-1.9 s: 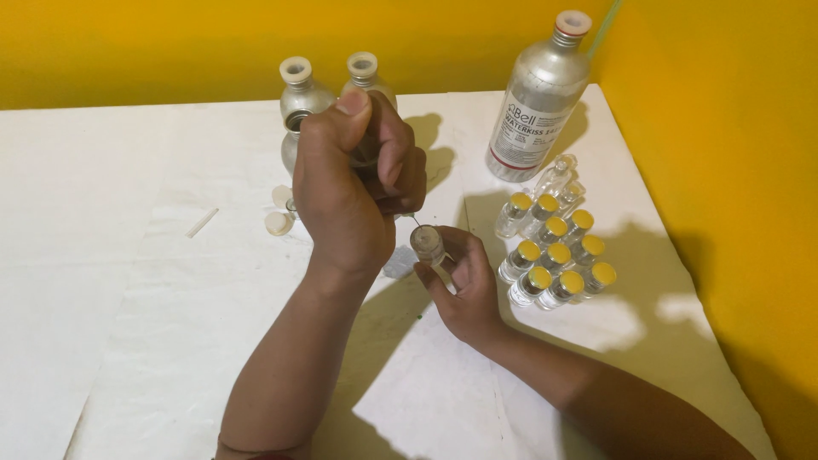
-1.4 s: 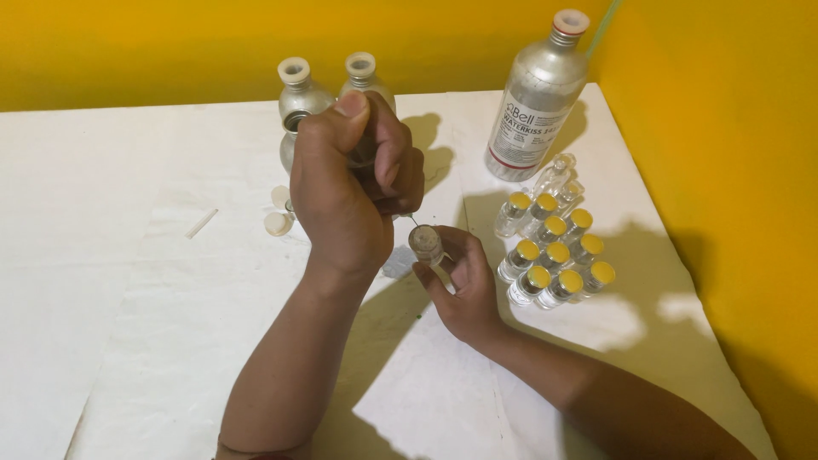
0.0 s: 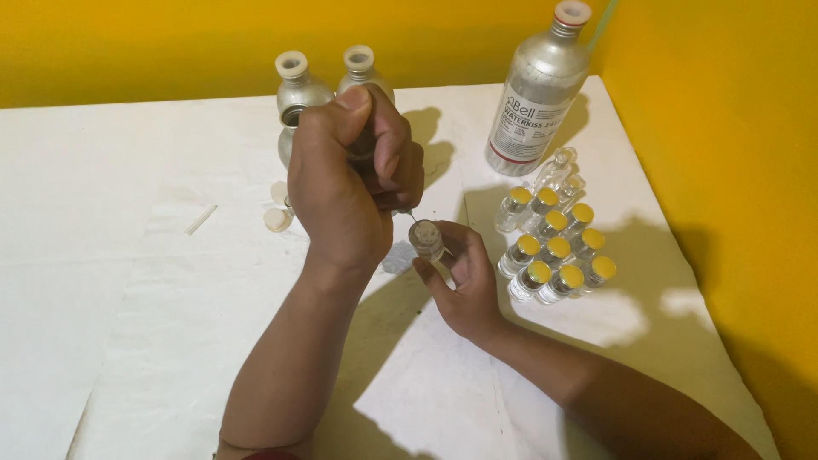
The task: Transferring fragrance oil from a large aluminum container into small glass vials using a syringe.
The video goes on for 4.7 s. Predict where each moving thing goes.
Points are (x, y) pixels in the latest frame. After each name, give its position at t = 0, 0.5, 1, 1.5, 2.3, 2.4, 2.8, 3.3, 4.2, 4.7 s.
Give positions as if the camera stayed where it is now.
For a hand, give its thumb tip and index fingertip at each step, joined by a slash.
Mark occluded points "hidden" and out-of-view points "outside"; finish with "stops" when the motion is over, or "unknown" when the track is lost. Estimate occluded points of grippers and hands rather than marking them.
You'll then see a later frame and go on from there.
plastic syringe with needle: (374, 161) (362, 143) (198, 66) (250, 70) (255, 71) (255, 70) (258, 69) (251, 66) (345, 151) (409, 173)
left hand: (345, 101)/(371, 165) (319, 100)/(364, 113) (113, 61)/(142, 21) (203, 30)/(235, 29) (202, 30)/(245, 11) (202, 29)/(245, 10) (206, 26)/outside (198, 24)/outside (293, 86)/(333, 162) (387, 109)/(411, 168)

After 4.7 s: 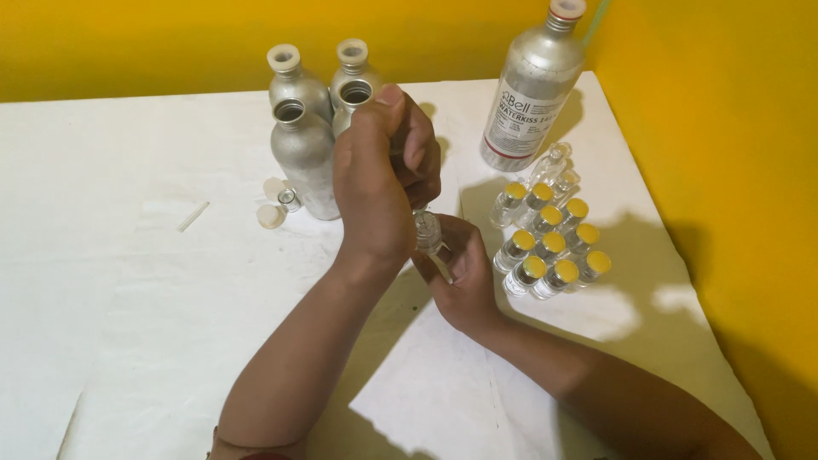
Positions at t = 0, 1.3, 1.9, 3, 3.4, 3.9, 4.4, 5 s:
plastic syringe with needle: (401, 166) (392, 163) (391, 160) (315, 40) (387, 119) (401, 223) (400, 227) (390, 227)
left hand: (377, 101)/(403, 161) (361, 97)/(388, 151) (355, 93)/(387, 149) (338, 55)/(292, 71) (397, 134)/(379, 112) (396, 235)/(395, 216) (392, 235)/(394, 223) (368, 241)/(353, 251)

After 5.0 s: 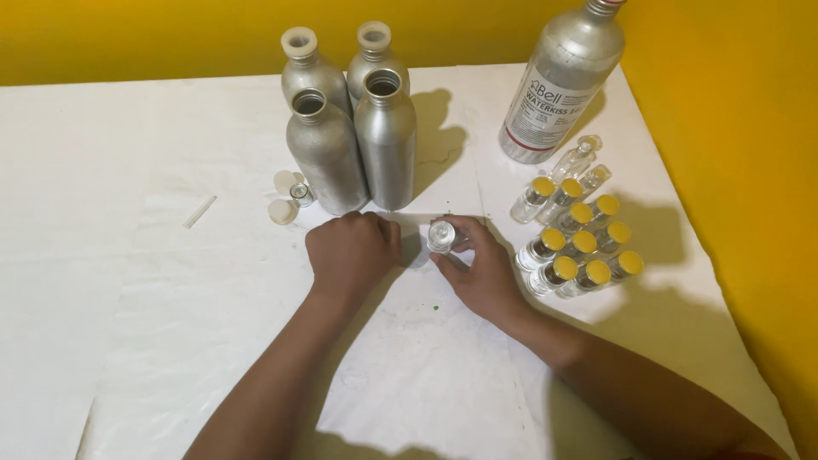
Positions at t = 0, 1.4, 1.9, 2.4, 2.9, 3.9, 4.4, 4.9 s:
small glass vial: (442, 238) (442, 234) (450, 228) (451, 210) (443, 203) hidden hidden (449, 205)
gold vial cap: (300, 193) hidden hidden (405, 196) (419, 192) hidden hidden (452, 187)
left hand: (390, 233)/(372, 243) (344, 215)/(332, 212) (430, 220)/(431, 220) (425, 199)/(403, 184) (421, 200)/(419, 173) (463, 183)/(463, 147) (460, 193)/(458, 166) (459, 195)/(457, 169)
right hand: (435, 257)/(444, 220) (437, 254)/(446, 217) (456, 248)/(457, 208) (455, 232)/(467, 199) (446, 236)/(441, 218) (435, 250)/(427, 218) (445, 249)/(441, 226) (450, 206)/(459, 188)

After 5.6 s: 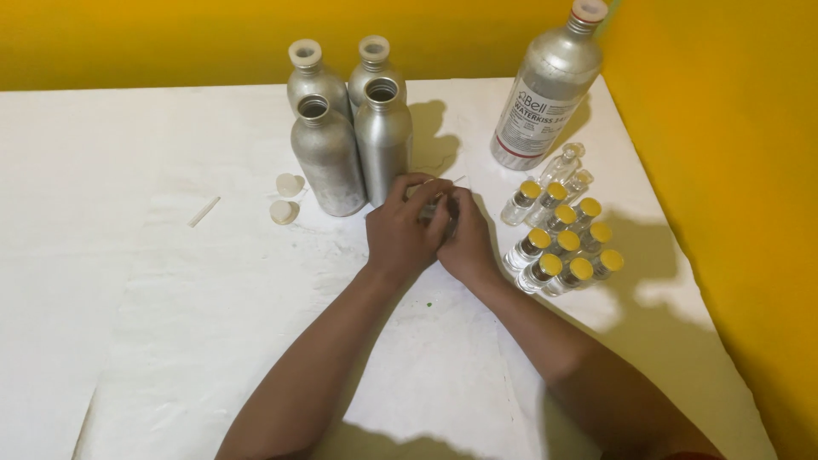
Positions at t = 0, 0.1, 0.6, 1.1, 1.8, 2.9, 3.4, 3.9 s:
small glass vial: (435, 213) (435, 213) (431, 213) (434, 204) (433, 207) (438, 212) (434, 211) (464, 187)
gold vial cap: (440, 191) (439, 192) (434, 188) (437, 188) (436, 190) (440, 194) (429, 188) (433, 211)
left hand: (446, 200)/(448, 186) (440, 205)/(447, 177) (445, 193)/(447, 169) (448, 198)/(432, 176) (444, 202)/(433, 177) (448, 206)/(436, 181) (438, 197)/(427, 177) (435, 219)/(430, 204)
right hand: (432, 221)/(441, 199) (431, 214)/(439, 196) (432, 223)/(434, 193) (441, 228)/(445, 193) (437, 224)/(442, 194) (434, 238)/(438, 202) (431, 229)/(434, 202) (451, 204)/(473, 171)

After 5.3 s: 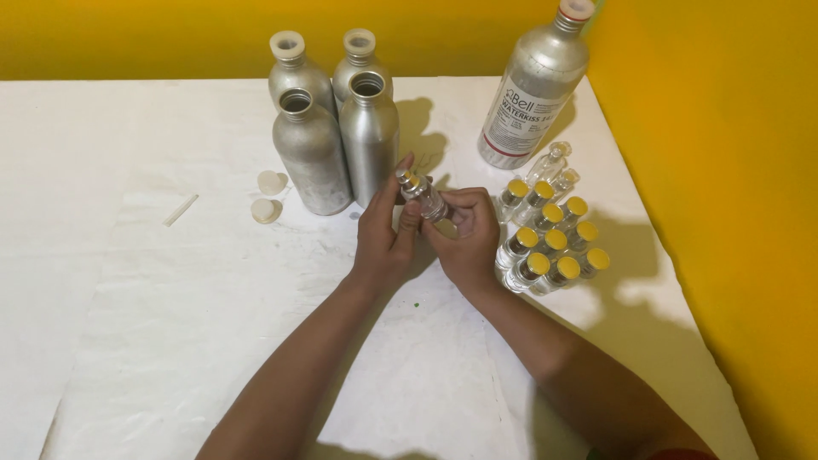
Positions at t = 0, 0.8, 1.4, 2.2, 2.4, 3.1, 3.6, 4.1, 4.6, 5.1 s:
small glass vial: (426, 198) (405, 211) (392, 217) (366, 219) (362, 213) (401, 210) (417, 209) (411, 211) (414, 209) (417, 208)
gold vial cap: hidden hidden (426, 224) (426, 224) (426, 224) (443, 190) (448, 189) (438, 191) stops
left hand: (415, 200)/(414, 158) (344, 187)/(418, 174) (341, 172)/(400, 204) (332, 182)/(374, 210) (327, 175)/(371, 206) (394, 186)/(398, 183) (446, 205)/(435, 189) (451, 211)/(428, 186) (448, 218)/(422, 197) (446, 215)/(419, 196)
right hand: (418, 215)/(443, 197) (404, 230)/(427, 208) (395, 237)/(423, 212) (442, 197)/(439, 197) (440, 197)/(438, 197) (434, 200)/(462, 178) (455, 195)/(460, 175) (451, 197)/(453, 184) (449, 194)/(456, 182) (432, 188)/(443, 178)

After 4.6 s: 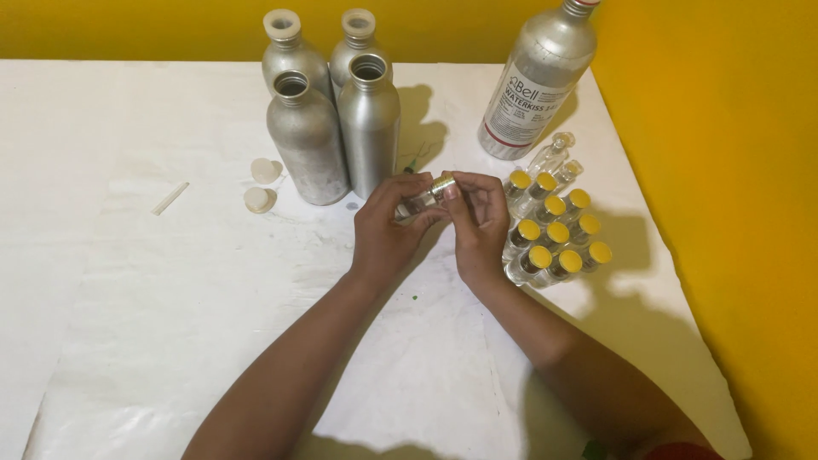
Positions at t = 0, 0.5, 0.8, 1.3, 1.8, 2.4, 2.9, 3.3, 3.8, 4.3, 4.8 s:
small glass vial: (418, 202) (421, 201) (423, 206) (483, 213) (498, 220) (502, 222) (508, 219) stops
gold vial cap: (444, 188) (444, 182) (441, 186) hidden hidden hidden (521, 204) stops
small glass vial with gold cap: (548, 213) (548, 213) (548, 213) hidden hidden hidden hidden (540, 210) (574, 166) (421, 194) (422, 195)
left hand: (451, 212)/(425, 189) (449, 209)/(422, 189) (457, 213)/(429, 183) (442, 202)/(430, 184) (443, 215)/(432, 193) (442, 221)/(431, 194) (440, 222)/(432, 194) (440, 221)/(432, 194) (441, 216)/(433, 192) (434, 206)/(418, 177) (427, 219)/(418, 178)
right hand: (452, 187)/(459, 175) (435, 180)/(446, 171) (429, 203)/(441, 178) (492, 203)/(500, 185) (509, 197)/(517, 172) (515, 210)/(526, 179) (548, 203)/(559, 169) (540, 219)/(552, 178) (581, 168)/(632, 124) (415, 207)/(440, 163) (414, 208)/(436, 181)

